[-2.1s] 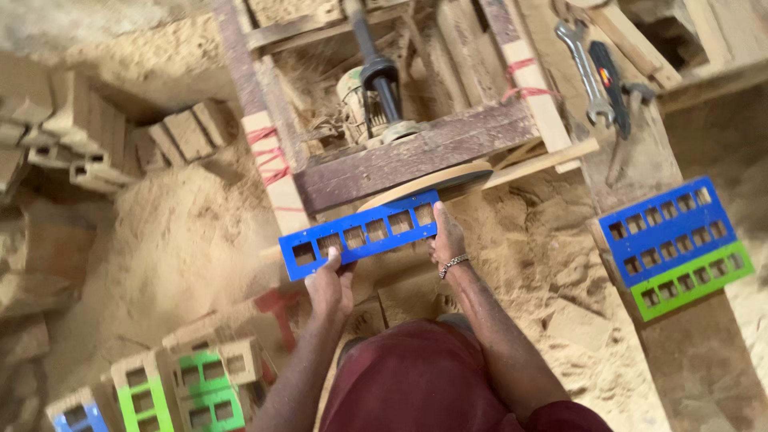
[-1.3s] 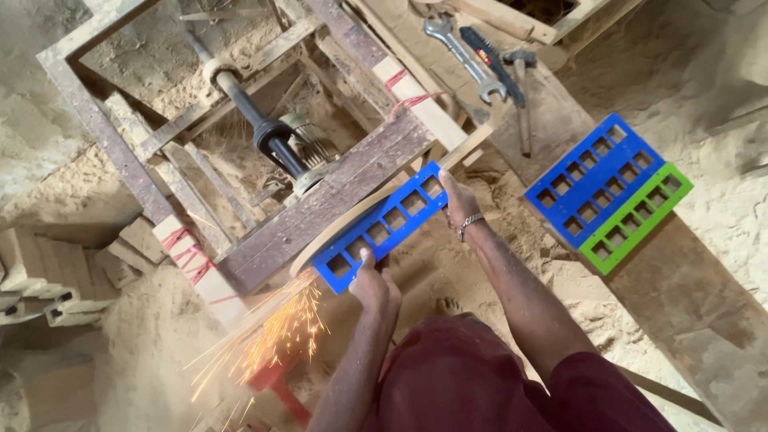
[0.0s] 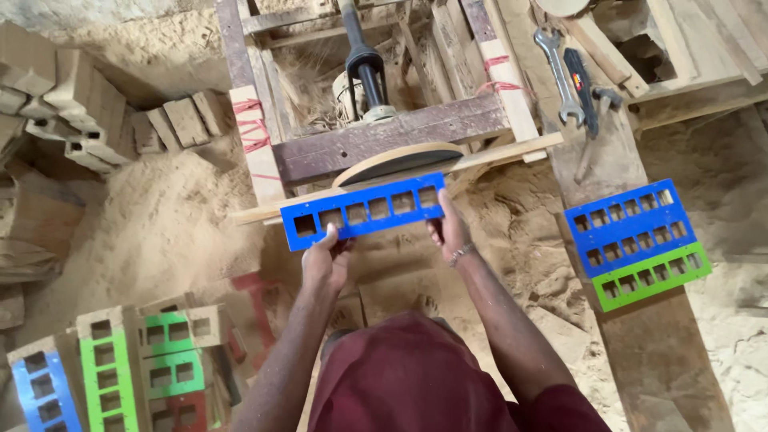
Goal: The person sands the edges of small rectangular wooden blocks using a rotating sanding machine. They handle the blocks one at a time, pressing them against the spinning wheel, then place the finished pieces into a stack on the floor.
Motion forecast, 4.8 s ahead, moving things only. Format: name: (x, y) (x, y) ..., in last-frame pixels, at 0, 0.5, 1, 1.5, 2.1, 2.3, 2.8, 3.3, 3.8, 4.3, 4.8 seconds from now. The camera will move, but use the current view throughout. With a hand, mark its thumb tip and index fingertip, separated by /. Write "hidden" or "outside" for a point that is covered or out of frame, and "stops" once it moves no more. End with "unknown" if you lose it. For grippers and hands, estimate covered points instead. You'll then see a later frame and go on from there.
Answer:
blue-faced wooden block with six square holes: (365, 211) (360, 196) (410, 185) (471, 172) (467, 241) (448, 251) (432, 258) (451, 261) (412, 242) (367, 198) (367, 199)
left hand: (332, 228)/(331, 221) (332, 211)/(328, 202) (386, 198)/(380, 191) (448, 182)/(444, 181) (421, 262)/(407, 232) (398, 274)/(387, 241) (377, 280)/(372, 242) (388, 269)/(391, 245) (365, 265)/(357, 248) (333, 214)/(335, 212) (336, 212)/(340, 209)
right hand: (444, 193)/(433, 216) (437, 170)/(429, 193) (487, 155)/(476, 172) (546, 144)/(533, 164) (560, 253)/(543, 211) (541, 270)/(527, 224) (528, 278)/(511, 232) (549, 265)/(518, 242) (499, 241)/(476, 231) (439, 172)/(433, 195) (441, 171)/(440, 185)

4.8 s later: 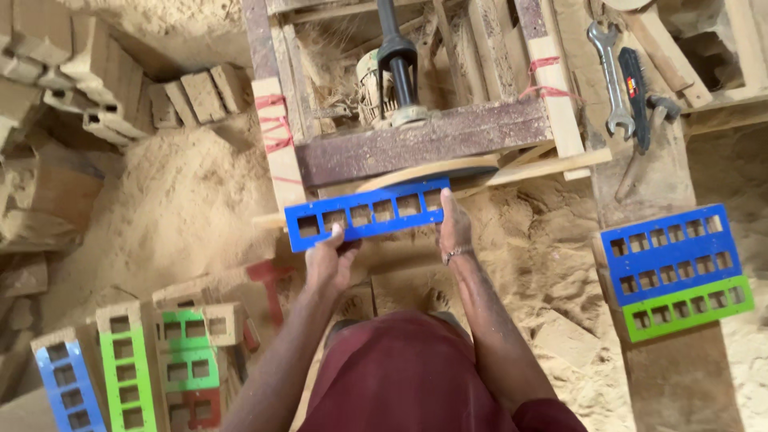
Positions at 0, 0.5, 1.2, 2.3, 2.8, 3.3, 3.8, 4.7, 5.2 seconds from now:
blue-faced wooden block with six square holes: (370, 215) (394, 210) (458, 203) (406, 320) (402, 318) (413, 312) (464, 313) (424, 268) (434, 259)
left hand: (338, 226)/(342, 222) (365, 223)/(362, 214) (431, 215)/(427, 213) (357, 341)/(350, 297) (341, 313)/(342, 295) (365, 327)/(355, 290) (401, 314)/(374, 292) (401, 230)/(418, 237) (414, 222)/(423, 226)
right hand: (448, 191)/(446, 204) (477, 185)/(468, 205) (539, 181)/(523, 192) (507, 362)/(501, 294) (504, 321)/(487, 296) (521, 338)/(503, 294) (474, 338)/(492, 298) (433, 228)/(415, 239) (441, 217)/(426, 234)

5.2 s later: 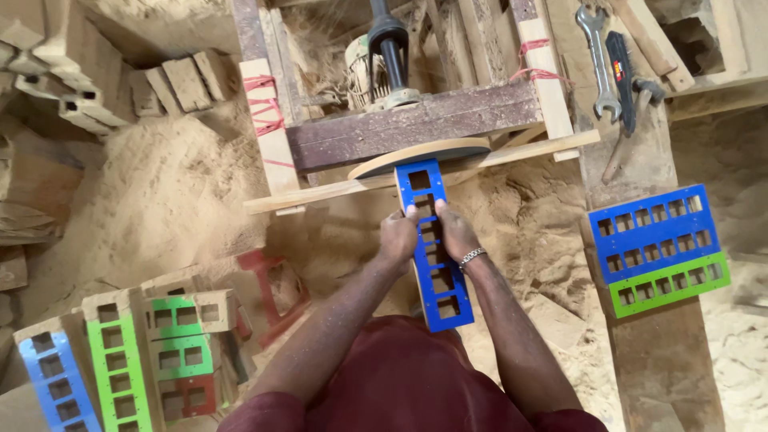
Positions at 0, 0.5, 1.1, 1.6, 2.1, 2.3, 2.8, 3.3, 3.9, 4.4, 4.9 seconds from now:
blue-faced wooden block with six square holes: (433, 245) (475, 241) (497, 239) (441, 266) (424, 249) (447, 243) (483, 229) (501, 296) (428, 291) (419, 305) (443, 301)
left hand: (414, 207)/(423, 212) (456, 204)/(464, 211) (487, 208)/(482, 216) (420, 231)/(431, 239) (406, 211)/(415, 220) (430, 206)/(438, 213) (477, 205)/(470, 211) (494, 323)/(492, 281) (413, 298)/(412, 275) (370, 296)/(388, 290) (374, 289)/(394, 303)
right hand: (441, 202)/(425, 220) (486, 198)/(468, 220) (513, 205)/(499, 217) (453, 226)/(436, 239) (435, 207)/(419, 221) (458, 202)/(444, 218) (501, 199)/(488, 208) (511, 313)/(504, 282) (473, 330)/(487, 275) (478, 339)/(486, 304) (483, 345)/(491, 296)

